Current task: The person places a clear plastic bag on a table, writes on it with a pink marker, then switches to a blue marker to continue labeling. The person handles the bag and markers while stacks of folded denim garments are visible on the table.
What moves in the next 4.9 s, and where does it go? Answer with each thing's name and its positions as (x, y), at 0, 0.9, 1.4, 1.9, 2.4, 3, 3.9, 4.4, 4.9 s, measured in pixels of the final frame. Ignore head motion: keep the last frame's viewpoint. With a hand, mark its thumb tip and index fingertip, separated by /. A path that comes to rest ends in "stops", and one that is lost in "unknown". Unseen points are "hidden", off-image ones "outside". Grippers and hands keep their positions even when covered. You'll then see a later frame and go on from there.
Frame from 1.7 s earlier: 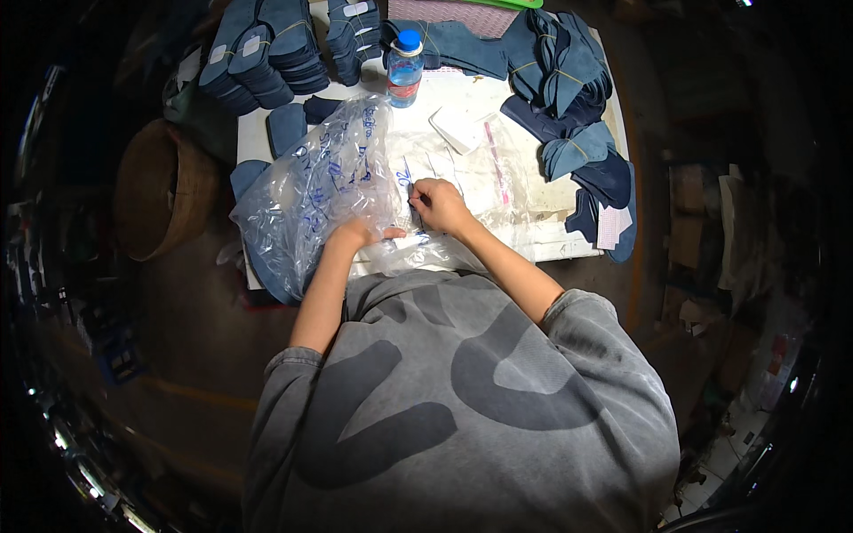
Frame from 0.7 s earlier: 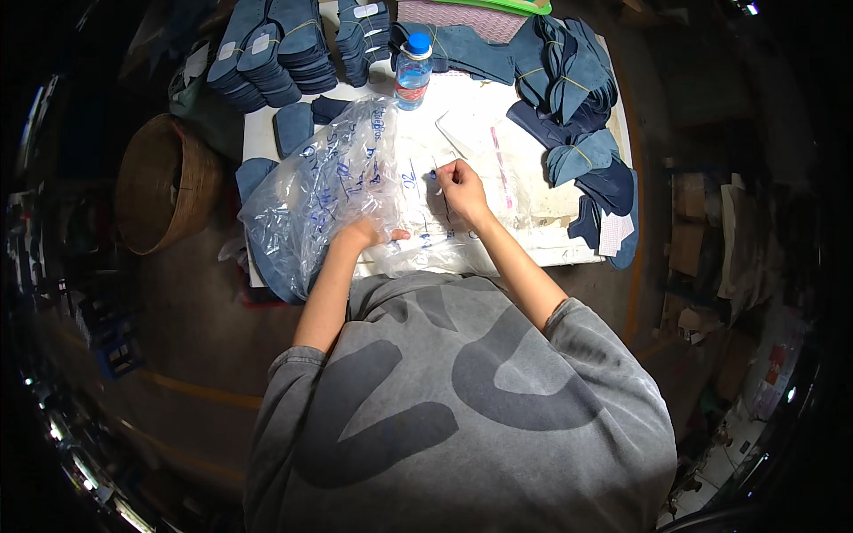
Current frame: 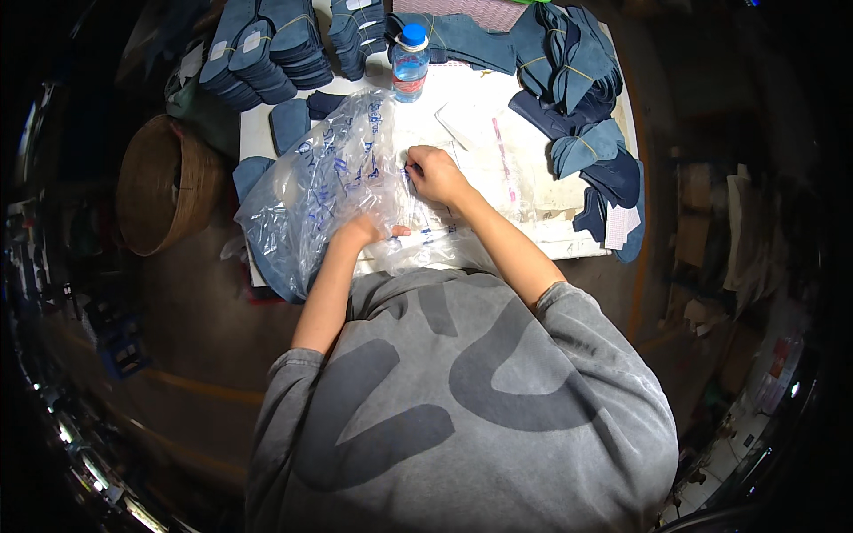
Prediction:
blue marker: (409, 164) (401, 165) (402, 177) (408, 153) (400, 171) (388, 169) (408, 145) (406, 167) (408, 156)
left hand: (409, 241)/(388, 201) (407, 238)/(389, 193) (405, 239)/(390, 198) (403, 239)/(391, 197) (404, 229)/(393, 187) (400, 215)/(383, 166) (403, 216)/(384, 163) (399, 220)/(380, 169) (401, 218)/(380, 169)
right hand: (411, 171)/(414, 167) (406, 175)/(405, 173) (402, 177)/(400, 173) (410, 158)/(414, 155) (405, 177)/(407, 173) (398, 177)/(395, 174) (408, 151)/(413, 149) (407, 172)/(411, 168) (407, 165)/(413, 161)

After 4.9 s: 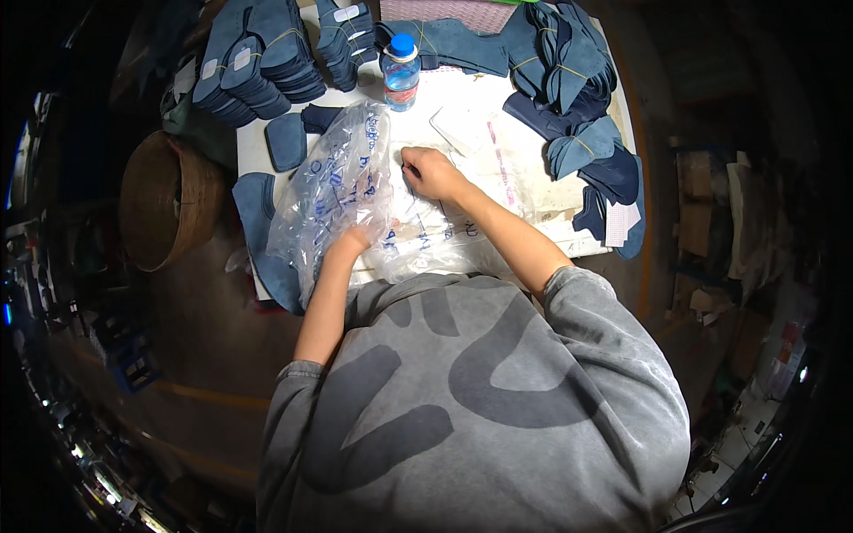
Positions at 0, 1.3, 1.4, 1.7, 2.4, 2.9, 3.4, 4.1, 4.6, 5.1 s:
clear plastic bag with blue writing: (356, 200) (352, 202) (350, 203) (348, 201) (334, 197) (318, 202) (356, 187) (289, 179) (340, 160) (385, 181)
blue marker: (405, 164) (406, 178) (407, 185) (407, 185) (475, 166) (457, 202) (423, 222) (471, 221) (523, 169) (488, 181)
left hand: (401, 226)/(378, 177) (406, 243)/(385, 205) (405, 244)/(383, 201) (409, 243)/(386, 204) (397, 207)/(384, 180) (391, 203)/(401, 198) (418, 223)/(417, 222) (317, 223)/(295, 199) (250, 218)/(269, 198) (336, 221)/(344, 211)
right hand: (404, 173)/(410, 169) (409, 195)/(414, 192) (408, 195)/(413, 192) (410, 194)/(413, 192) (482, 162)/(478, 170) (462, 189)/(456, 204) (432, 217)/(429, 229) (468, 225)/(467, 226) (523, 163)/(513, 175) (489, 175)/(479, 188)

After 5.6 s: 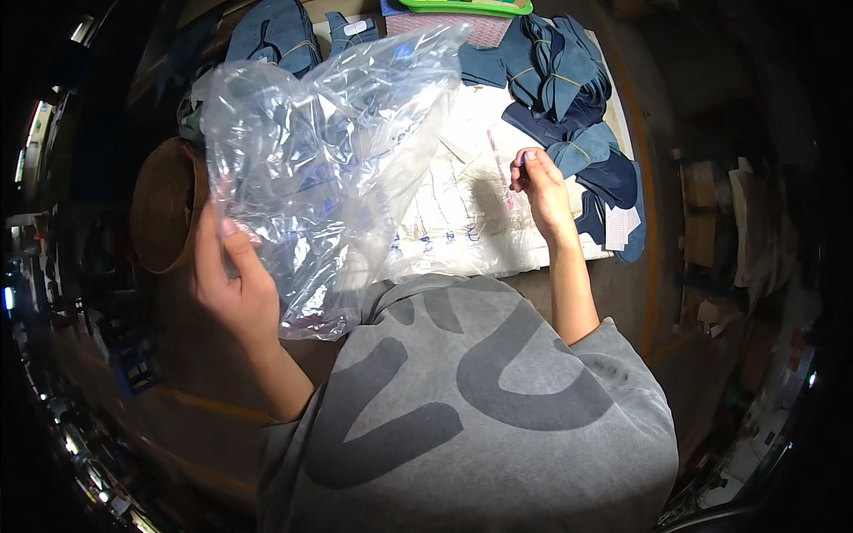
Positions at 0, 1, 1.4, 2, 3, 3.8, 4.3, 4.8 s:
clear plastic bag with blue writing: (327, 171) (408, 186) (433, 195) (420, 196) stops
blue marker: (522, 165) (527, 154) (462, 206) (462, 197) (430, 201) (413, 222) (427, 199) (412, 217)
left hand: (233, 223)/(226, 187) (398, 269)/(423, 258) (431, 235)/(437, 211) (412, 240)/(407, 184) (416, 252)/(411, 187) unknown
right hand: (527, 152)/(515, 163) (529, 151)/(509, 158) (461, 205)/(460, 214) (461, 196)/(459, 200) (431, 207)/(433, 201) (421, 232)/(421, 228) (427, 209)/(428, 206) (421, 227)/(423, 224)

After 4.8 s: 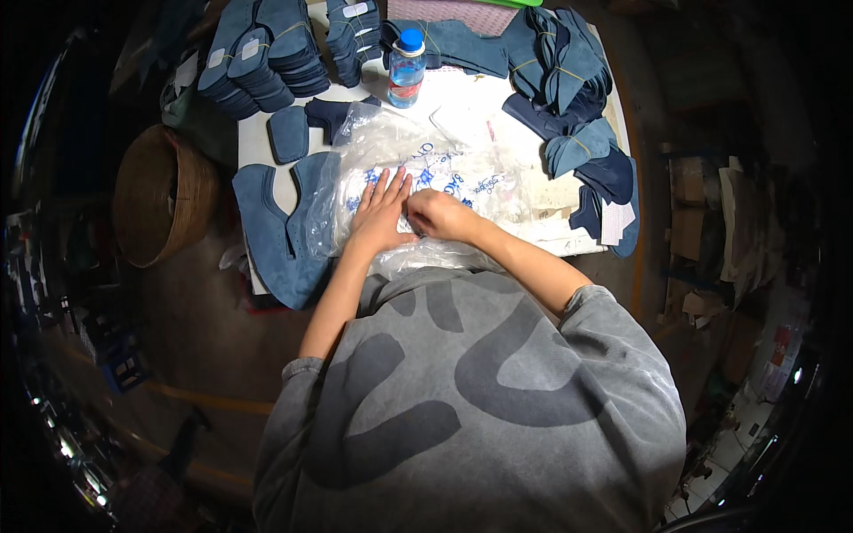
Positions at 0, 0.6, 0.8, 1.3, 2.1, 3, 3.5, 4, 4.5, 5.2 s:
blue marker: (408, 208) (415, 199) (415, 199) (408, 207) (432, 204) (430, 177) (434, 174) (438, 178) (430, 181) (431, 168)
left hand: (411, 243)/(407, 176) (413, 243)/(408, 176) (413, 243)/(408, 177) (413, 242)/(409, 175) (414, 235)/(410, 188) (421, 237)/(423, 166) (422, 238)/(424, 165) unknown
right hand: (417, 219)/(419, 215) (419, 212)/(420, 209) (421, 208)/(421, 203) (412, 216)/(414, 211) (435, 203)/(436, 202) (431, 190)/(431, 185) (439, 181)/(440, 178) (441, 181)/(442, 179) (430, 184)/(435, 182) (435, 175)/(438, 172)

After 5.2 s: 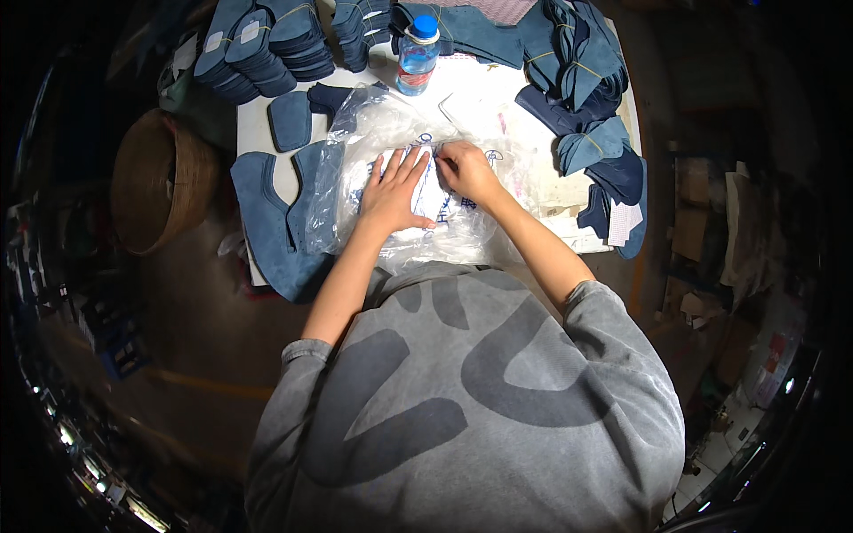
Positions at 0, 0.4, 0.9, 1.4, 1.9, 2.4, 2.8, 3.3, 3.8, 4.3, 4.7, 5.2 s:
blue marker: (439, 159) (426, 180) (433, 158) (427, 167) (434, 164) (469, 169) (422, 185) (422, 191) (437, 173) (423, 179) (413, 208) (418, 199)
right hand: (442, 167)/(446, 164) (430, 182)/(429, 178) (435, 166)/(439, 163) (429, 173)/(432, 169) (434, 166)/(439, 165) (465, 171)/(471, 170) (424, 193)/(429, 190) (427, 200)/(430, 197) (438, 178)/(444, 174) (426, 191)/(429, 187) (424, 218)/(425, 214) (428, 207)/(427, 204)

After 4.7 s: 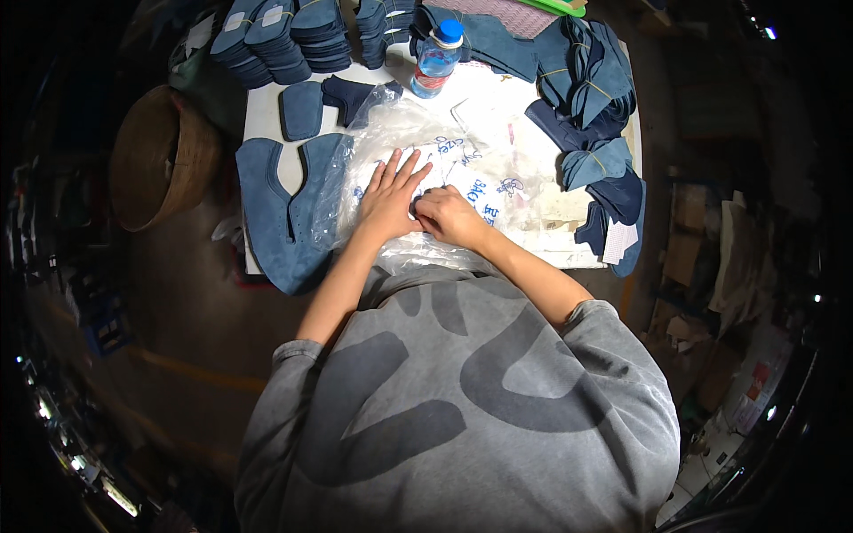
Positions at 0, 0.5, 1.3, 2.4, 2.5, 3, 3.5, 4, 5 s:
blue marker: (414, 209) (421, 201) (428, 185) (430, 171) (432, 172) (451, 172) (406, 198) (407, 185) (405, 201)
left hand: (425, 228)/(430, 163) (425, 230)/(429, 164) (427, 227)/(419, 156) (430, 229)/(416, 158) (429, 227)/(416, 157) (409, 226)/(404, 164) (403, 237)/(406, 163) (401, 240)/(407, 163) unknown
right hand: (425, 221)/(426, 217) (430, 210)/(430, 207) (430, 194)/(433, 192) (430, 178)/(434, 175) (434, 175)/(438, 173) (448, 180)/(455, 178) (415, 203)/(415, 197) stops

